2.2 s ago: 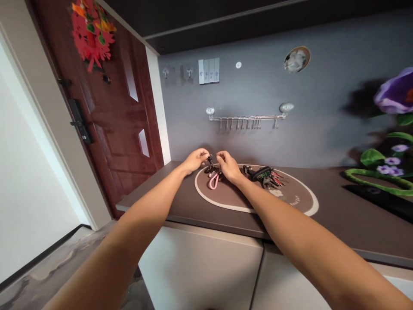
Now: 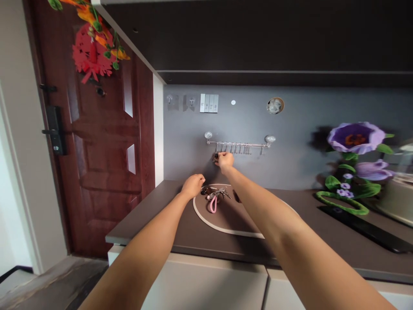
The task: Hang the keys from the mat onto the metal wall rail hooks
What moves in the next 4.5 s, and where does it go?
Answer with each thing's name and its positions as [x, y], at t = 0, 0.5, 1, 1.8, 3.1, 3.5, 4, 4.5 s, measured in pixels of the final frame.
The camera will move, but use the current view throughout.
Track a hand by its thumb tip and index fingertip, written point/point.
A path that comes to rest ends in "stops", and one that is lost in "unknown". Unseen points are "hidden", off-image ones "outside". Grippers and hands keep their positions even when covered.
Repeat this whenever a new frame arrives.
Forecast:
black-headed keys on a ring: [205, 190] [205, 190] [205, 190] [208, 192] [211, 185] [212, 185] [215, 183] [223, 161]
left hand: [203, 180]/[205, 183] [203, 180]/[205, 182] [205, 190]/[207, 189] [203, 192]/[204, 192] [209, 179]/[207, 178] [210, 179]/[209, 178] [211, 180]/[211, 183] [208, 182]/[209, 187]
right hand: [219, 153]/[217, 155] [222, 161]/[220, 161] [217, 185]/[215, 185] [215, 187]/[212, 188] [211, 181]/[211, 181] [213, 180]/[213, 181] [217, 177]/[217, 179] [227, 157]/[225, 158]

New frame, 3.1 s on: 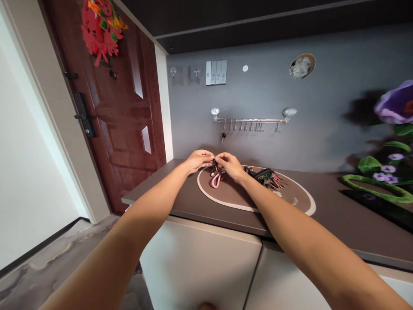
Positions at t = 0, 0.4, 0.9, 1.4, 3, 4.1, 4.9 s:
black-headed keys on a ring: [215, 163] [217, 162] [220, 161] [231, 139] stops
left hand: [214, 157]/[213, 156] [216, 157]/[214, 156] [216, 159]/[217, 161] [214, 160]/[216, 165] [210, 164]/[215, 163] [211, 168]/[215, 171] [213, 158]/[218, 160]
right hand: [216, 158]/[216, 159] [218, 158]/[219, 159] [223, 155]/[223, 157] [235, 135]/[234, 137] [234, 140]/[234, 136] [229, 164]/[226, 162] [227, 163]/[224, 161]

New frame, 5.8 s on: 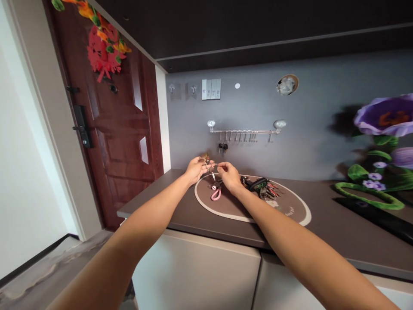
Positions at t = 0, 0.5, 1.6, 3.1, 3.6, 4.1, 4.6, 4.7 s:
key bunch with brown fob: [208, 163] [208, 162] [219, 164] [230, 148] [229, 150] [226, 154] stops
left hand: [207, 159]/[208, 159] [207, 161]/[210, 161] [213, 162]/[212, 167] [215, 168]/[217, 172] [215, 169]/[216, 173] [216, 171]/[217, 174] [218, 179]/[218, 181] [218, 180]/[218, 182]
right hand: [219, 167]/[217, 166] [214, 168]/[214, 170] [227, 157]/[224, 160] [236, 136]/[233, 136] [235, 139]/[233, 138] [238, 145]/[234, 141] [232, 167]/[229, 165] [229, 174]/[226, 171]

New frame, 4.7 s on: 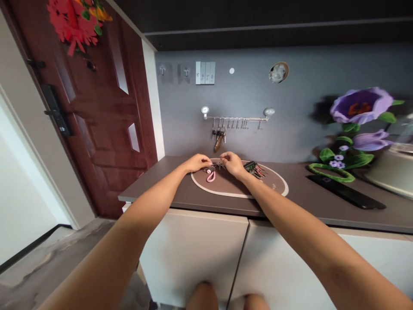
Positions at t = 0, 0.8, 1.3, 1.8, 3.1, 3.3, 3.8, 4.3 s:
keys with pink loop strap: [211, 176] [210, 175] [213, 169] [212, 163] [223, 149] [228, 144] [231, 137] [230, 139]
left hand: [213, 164]/[213, 166] [211, 165]/[211, 165] [209, 156]/[209, 156] [208, 151]/[208, 151] [221, 140]/[220, 141] [217, 139]/[217, 142] [216, 148]/[216, 153] [215, 149]/[216, 153]
right hand: [223, 158]/[220, 156] [218, 165]/[214, 165] [218, 163]/[214, 163] [217, 154]/[213, 154] [227, 141]/[225, 145] [231, 133]/[229, 137] [235, 125]/[232, 129] [233, 130]/[230, 133]

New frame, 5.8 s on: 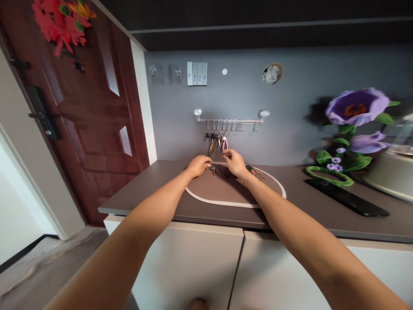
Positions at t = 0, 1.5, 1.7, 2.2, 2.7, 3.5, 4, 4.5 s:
bunch of silver keys: [215, 171] [214, 165] [214, 163] [215, 163] [220, 156] [226, 144] [228, 138] [229, 141]
left hand: [210, 165]/[213, 163] [212, 157]/[212, 158] [211, 155]/[212, 155] [212, 155]/[213, 154] [214, 157]/[215, 156] [213, 162]/[216, 159] stops
right hand: [225, 157]/[222, 152] [220, 160]/[217, 153] [219, 157]/[216, 153] [215, 157]/[215, 159] [223, 152]/[223, 155] unknown

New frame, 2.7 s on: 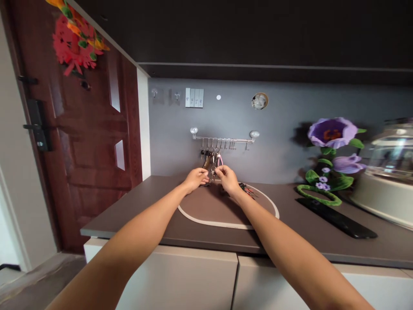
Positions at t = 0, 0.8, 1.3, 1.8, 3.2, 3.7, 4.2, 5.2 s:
bunch of silver keys: [214, 173] [219, 161] [222, 155] [222, 158] stops
small key on a ring: hidden [208, 183] [208, 183] [208, 183] [209, 185] [210, 185] [212, 175] [214, 173]
left hand: [208, 173]/[209, 173] [207, 178]/[210, 176] [206, 178]/[210, 176] [206, 180]/[209, 178] [206, 186]/[206, 189] [208, 184]/[209, 188] [210, 172]/[210, 173] [212, 173]/[212, 175]

